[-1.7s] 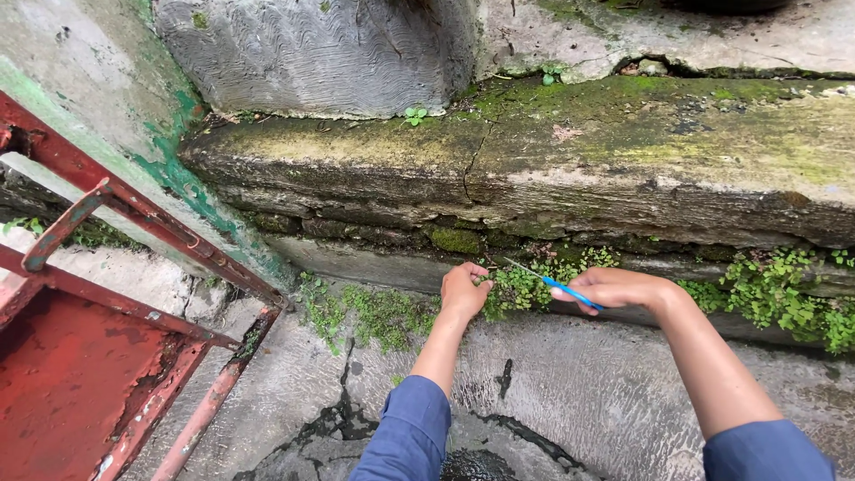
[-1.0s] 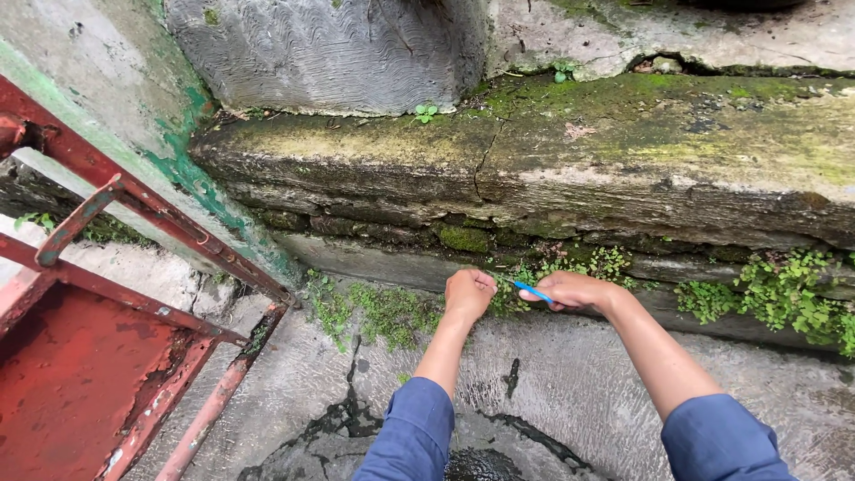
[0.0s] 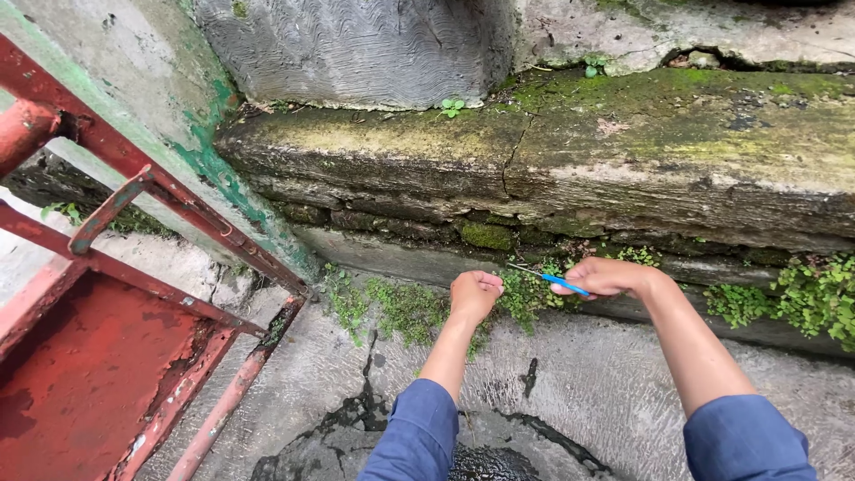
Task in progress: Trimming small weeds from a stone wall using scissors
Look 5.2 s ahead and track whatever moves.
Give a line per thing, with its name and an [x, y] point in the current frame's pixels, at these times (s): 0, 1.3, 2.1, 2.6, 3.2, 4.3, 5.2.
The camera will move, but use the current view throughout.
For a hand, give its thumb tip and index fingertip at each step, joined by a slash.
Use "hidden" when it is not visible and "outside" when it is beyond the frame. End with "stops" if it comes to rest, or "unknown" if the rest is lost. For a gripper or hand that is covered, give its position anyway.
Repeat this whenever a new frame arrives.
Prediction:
blue-handled scissors: [552, 279] [546, 274] [610, 314] [589, 298] [578, 271] [586, 292] [598, 290]
small green weed sprig: hidden hidden hidden hidden [523, 279] [504, 280] [494, 276]
left hand: [498, 291]/[500, 285] [499, 301]/[496, 292] [517, 282]/[513, 280] [541, 285]/[544, 288] [529, 288]/[525, 275] [516, 283]/[505, 280] [504, 280]/[495, 276]
right hand: [557, 287]/[583, 296] [549, 280]/[571, 293] [616, 325]/[645, 345] [586, 306]/[614, 330] [572, 278]/[609, 299] [583, 284]/[601, 315] [593, 293]/[617, 313]

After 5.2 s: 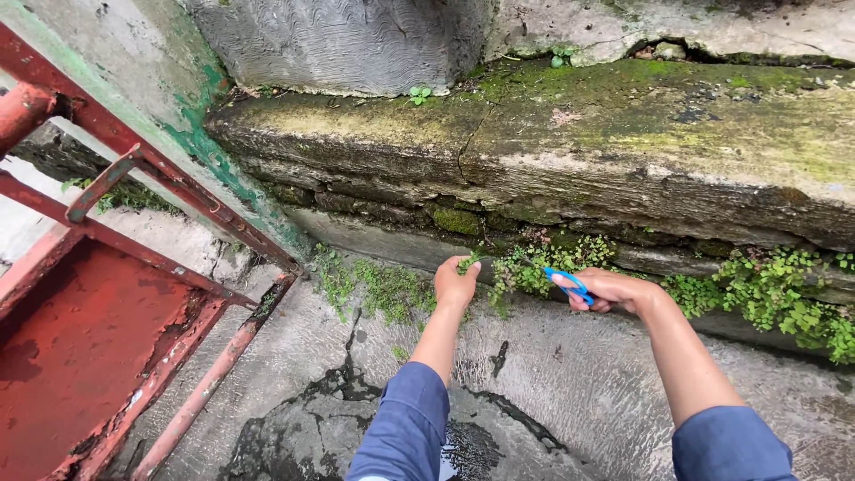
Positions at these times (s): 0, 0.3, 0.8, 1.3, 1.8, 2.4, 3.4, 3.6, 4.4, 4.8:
blue-handled scissors: [558, 278] [557, 281] [601, 263] [602, 267] [581, 259] [574, 269] [571, 283] [567, 283] [561, 282] [568, 275]
left hand: [477, 266]/[470, 261] [465, 270]/[436, 252] [530, 251]/[525, 231] [535, 238]/[534, 232] [527, 243]/[528, 236] [525, 250]/[525, 244] [514, 267]/[506, 257] [512, 267]/[505, 261] [508, 275]/[507, 274] [513, 270]/[502, 256]
right hand: [552, 280]/[575, 301] [555, 285]/[582, 305] [601, 266]/[626, 295] [602, 272]/[625, 301] [582, 261]/[603, 288] [574, 274]/[602, 287] [565, 287]/[595, 309] [560, 285]/[588, 308] [556, 286]/[584, 302] [566, 273]/[587, 302]

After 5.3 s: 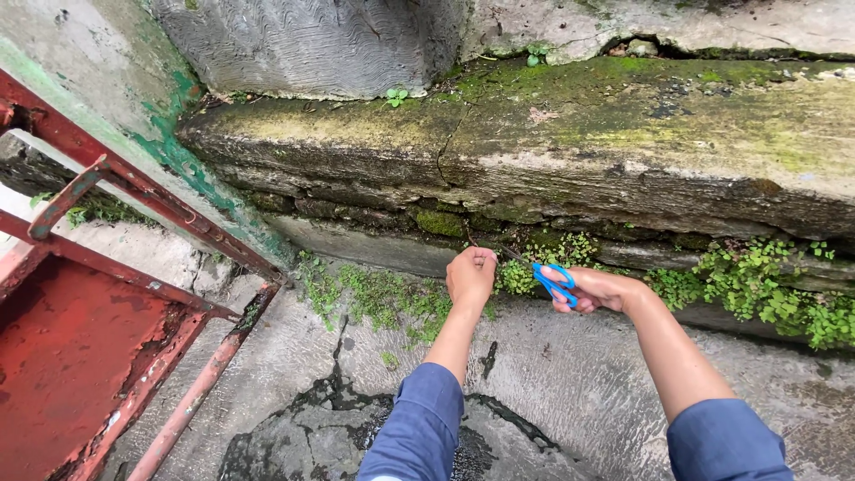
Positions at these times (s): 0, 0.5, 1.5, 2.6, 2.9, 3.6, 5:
blue-handled scissors: [544, 275] [536, 277] [544, 269] [539, 282] [534, 283] [544, 312] [550, 272]
left hand: [493, 260]/[492, 258] [492, 266]/[495, 263] [503, 261]/[503, 258] [491, 274]/[485, 271] [489, 273]/[485, 271] [469, 285]/[468, 281] [508, 275]/[508, 271]
right hand: [539, 269]/[559, 299] [534, 282]/[560, 298] [539, 269]/[562, 295] [530, 279]/[555, 304] [523, 283]/[553, 303] [550, 317]/[565, 330] [546, 279]/[577, 292]

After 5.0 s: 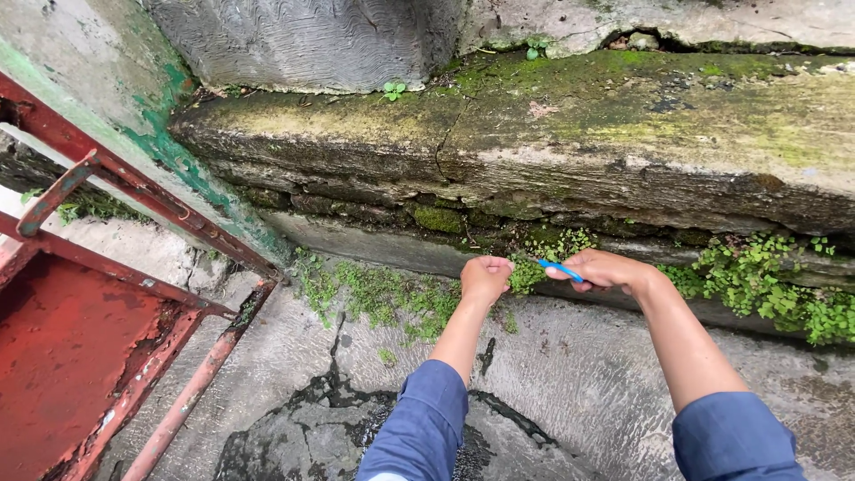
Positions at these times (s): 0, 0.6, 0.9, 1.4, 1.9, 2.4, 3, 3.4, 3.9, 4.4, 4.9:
blue-handled scissors: [550, 266] [571, 274] [573, 275] [560, 279] [553, 279] [540, 270] [567, 276] [554, 277] [525, 265] [530, 285] [510, 260]
left hand: [508, 269]/[507, 265] [496, 269]/[496, 266] [467, 271]/[468, 270] [503, 262]/[493, 268] [489, 260]/[485, 259] [490, 270]/[489, 268] [489, 283]/[477, 266] [483, 249]/[477, 254] [478, 251]/[474, 252] [480, 283]/[480, 274] [466, 237]/[464, 246]
right hand: [546, 272]/[577, 286] [562, 281]/[596, 298] [567, 284]/[598, 300] [551, 283]/[583, 306] [545, 279]/[573, 303] [531, 275]/[557, 291] [562, 281]/[596, 302] [547, 281]/[579, 305] [518, 269]/[546, 290] [532, 290]/[552, 300] [507, 264]/[532, 287]

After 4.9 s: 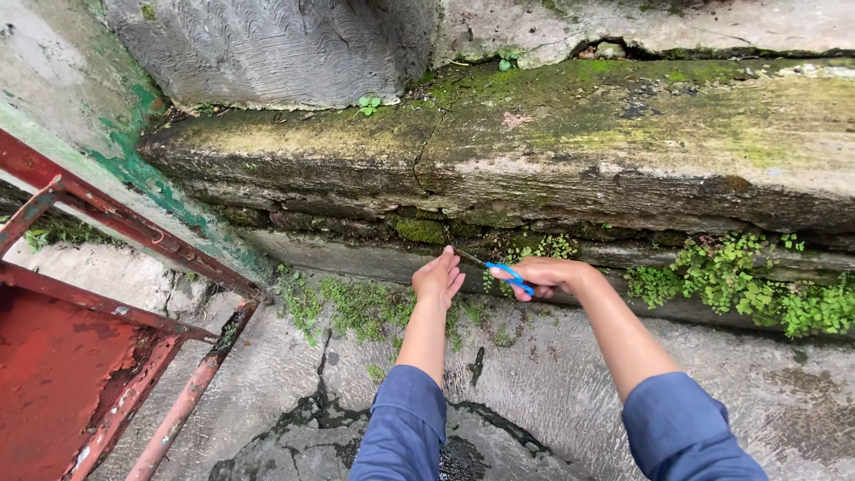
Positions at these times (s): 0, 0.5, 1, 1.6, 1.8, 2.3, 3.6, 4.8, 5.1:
blue-handled scissors: [496, 269] [480, 263] [510, 290] [600, 283] [600, 291] [584, 286] [573, 282] [556, 251] [558, 249]
left hand: [451, 247]/[449, 257] [450, 256]/[447, 257] [441, 277]/[440, 274] [517, 257]/[513, 258] [531, 261]/[516, 265] [512, 271]/[511, 266] [498, 277]/[501, 274] [494, 246]/[492, 242] [496, 245]/[494, 241]
right hand: [493, 273]/[519, 294] [470, 269]/[500, 283] [509, 299]/[535, 305] [599, 295]/[632, 311] [603, 305]/[639, 319] [578, 294]/[608, 313] [575, 294]/[604, 305] [559, 253]/[585, 275] [565, 253]/[590, 269]

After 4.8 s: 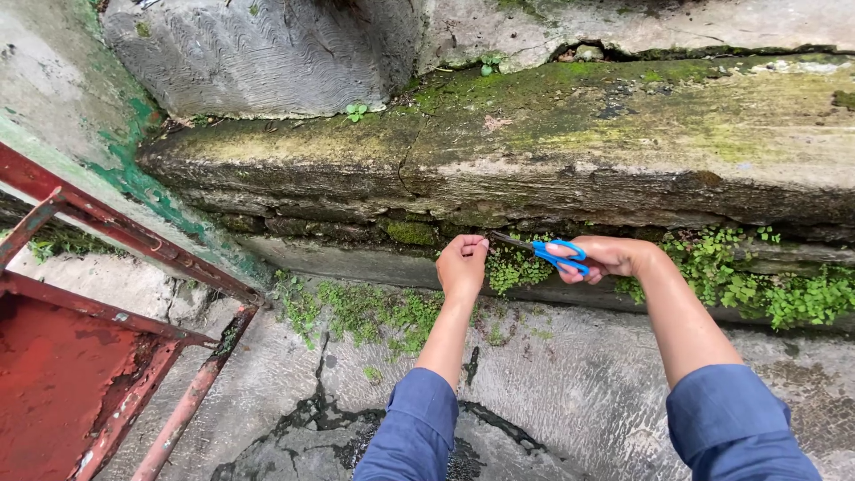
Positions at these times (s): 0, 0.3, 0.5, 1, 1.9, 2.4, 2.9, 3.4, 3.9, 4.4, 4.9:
blue-handled scissors: [542, 250] [545, 249] [545, 253] [541, 253] [555, 277] [527, 262] [558, 279] [534, 267] [554, 277] [523, 271] [527, 284]
left hand: [483, 247]/[482, 243] [484, 246]/[483, 242] [483, 246]/[482, 242] [486, 246]/[486, 240] [478, 254]/[476, 259] [493, 268]/[494, 265] [486, 262]/[462, 267] [486, 274]/[472, 270] [482, 270]/[476, 269] [485, 276]/[482, 272] [464, 276]/[469, 274]
right hand: [545, 251]/[572, 273] [551, 252]/[576, 267] [549, 259]/[577, 271] [545, 248]/[567, 276] [559, 286]/[588, 306] [528, 271]/[557, 282] [558, 289]/[594, 304] [531, 274]/[561, 284] [551, 285]/[583, 298] [516, 279]/[546, 289] [526, 295]/[551, 295]

